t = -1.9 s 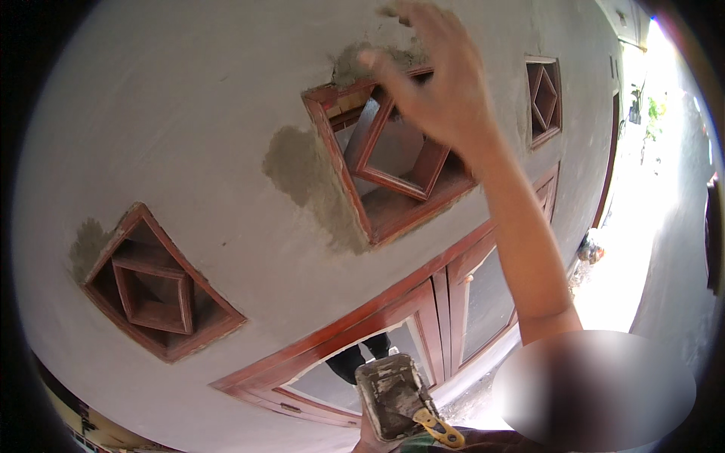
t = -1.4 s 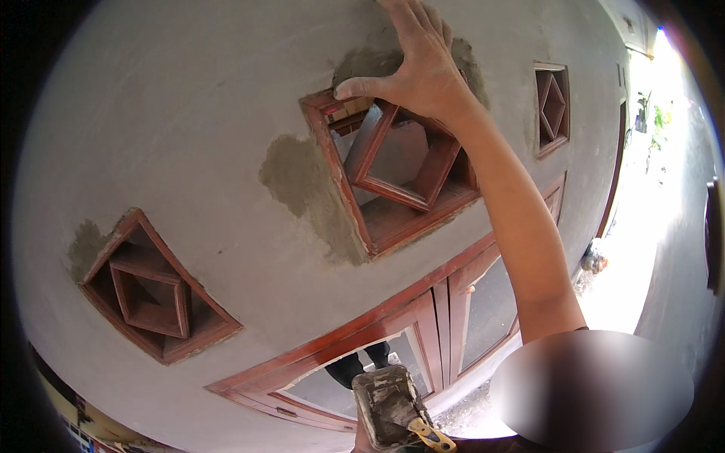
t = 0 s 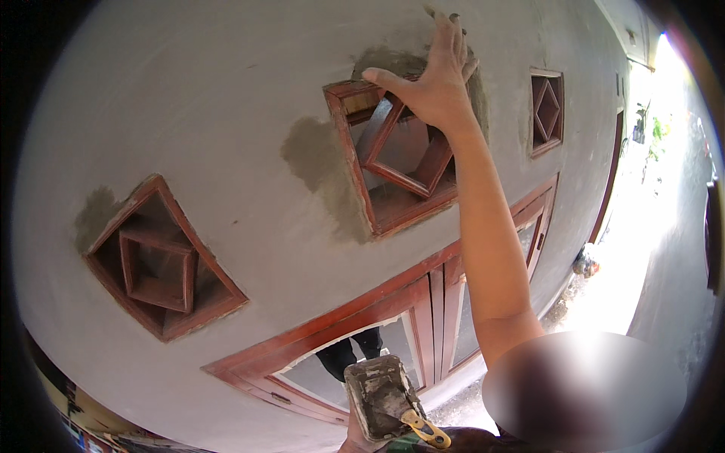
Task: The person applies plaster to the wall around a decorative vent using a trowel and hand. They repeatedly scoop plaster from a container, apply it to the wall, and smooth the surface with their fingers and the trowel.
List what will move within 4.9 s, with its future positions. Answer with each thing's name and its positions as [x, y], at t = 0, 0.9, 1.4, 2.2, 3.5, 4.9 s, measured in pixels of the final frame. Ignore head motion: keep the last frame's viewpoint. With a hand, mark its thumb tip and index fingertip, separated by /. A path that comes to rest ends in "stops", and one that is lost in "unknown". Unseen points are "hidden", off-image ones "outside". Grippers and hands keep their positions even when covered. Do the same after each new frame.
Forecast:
rectangular plastic plaster container: [383, 398] [389, 396] [390, 398] [389, 398] [407, 390] [394, 392]
yellow-handled putty knife: [413, 420] [419, 419] [420, 420] [417, 420] [432, 414] [419, 417]
left hand: [368, 376]/[403, 366] [369, 383]/[400, 371] [367, 379]/[408, 366] [372, 383]/[402, 371] [387, 372]/[419, 366] [376, 376]/[405, 365]
right hand: [363, 78]/[434, 10] [365, 88]/[373, 85] [371, 94]/[374, 86] [371, 85]/[380, 61] [356, 66]/outside [427, 57]/outside

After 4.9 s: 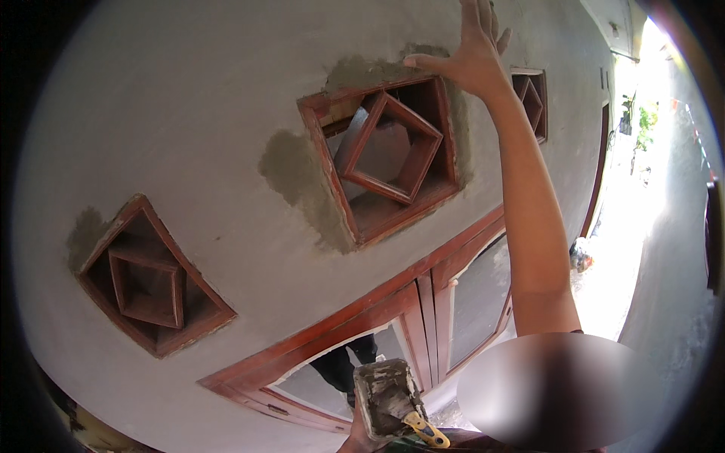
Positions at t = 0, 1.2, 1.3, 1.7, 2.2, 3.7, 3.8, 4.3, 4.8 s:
yellow-handled putty knife: [415, 422] [412, 423] [414, 423] [414, 427] [411, 426] [404, 426] [404, 428] [399, 422] [412, 422]
left hand: [369, 384]/[398, 372] [355, 381]/[401, 373] [354, 380]/[403, 374] [357, 388]/[398, 379] [358, 378]/[400, 371] [359, 385]/[391, 377] [360, 388]/[389, 380] [361, 385]/[381, 385] [374, 382]/[400, 378]
right hand: [402, 62]/outside [377, 106]/[425, 65] [340, 111]/[398, 63] [379, 97]/[428, 63] [384, 86]/[388, 30] [385, 86]/[384, 16] [387, 85]/[380, 24] [385, 67]/[385, 6] [373, 62]/[381, 2]

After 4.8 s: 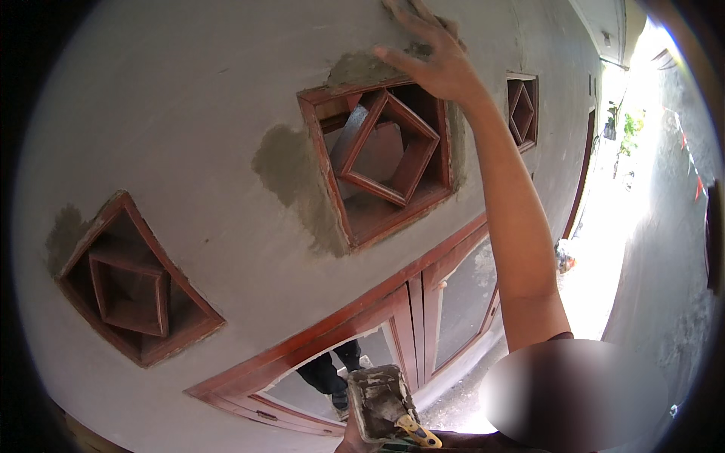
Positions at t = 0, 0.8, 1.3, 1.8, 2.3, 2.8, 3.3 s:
rectangular plastic plaster container: [382, 403] [378, 402] [382, 402] [395, 406] [403, 416] [400, 411] [404, 404]
yellow-handled putty knife: [407, 425] [414, 422] [415, 420] [405, 392] [404, 361] [395, 354] [399, 352]
left hand: [366, 386]/[392, 381] [340, 389]/[383, 376] [344, 393]/[385, 379] [361, 390]/[401, 381] [373, 393]/[409, 387] [367, 385]/[401, 376] [374, 382]/[408, 376]
right hand: [375, 58]/outside [415, 377]/[402, 370] [425, 419]/[415, 389] [419, 397]/[417, 378] [404, 339]/[408, 337] [395, 353]/[402, 345] [424, 446]/[399, 437]

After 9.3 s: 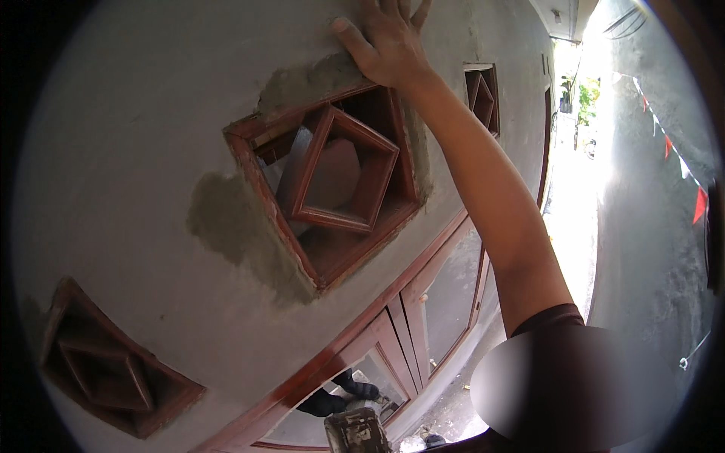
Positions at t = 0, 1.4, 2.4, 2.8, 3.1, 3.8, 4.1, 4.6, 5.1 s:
right hand: [328, 23]/outside [384, 122]/[383, 60] [378, 128]/[395, 64] [321, 154]/[337, 68] [295, 139]/[354, 63] [215, 217]/[269, 96] [202, 224]/[254, 103] [212, 246]/[253, 99] [206, 238]/[242, 108]

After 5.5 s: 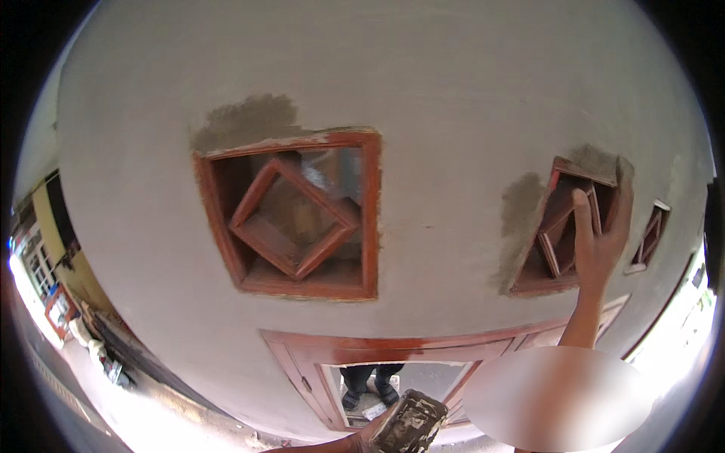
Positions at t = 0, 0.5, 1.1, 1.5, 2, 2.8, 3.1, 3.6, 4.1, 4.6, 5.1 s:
left hand: [401, 399]/[433, 413] [401, 390]/[432, 406] [406, 397]/[435, 415] [407, 398]/[438, 415] [390, 406]/[415, 421] [402, 405]/[427, 418] [406, 406]/[430, 419] [406, 408]/[430, 420] [408, 406]/[431, 419] [412, 404]/[433, 416] [403, 403]/[426, 413]
right hand: [580, 191]/[616, 164] [563, 167]/[620, 107] [584, 160]/[620, 96] [553, 157]/[601, 74] [597, 110]/[628, 29] [577, 194]/[604, 155] [550, 172]/[587, 148] [555, 162]/[594, 149] [516, 195]/[551, 153] [609, 203]/[631, 182] [566, 344]/[570, 331]

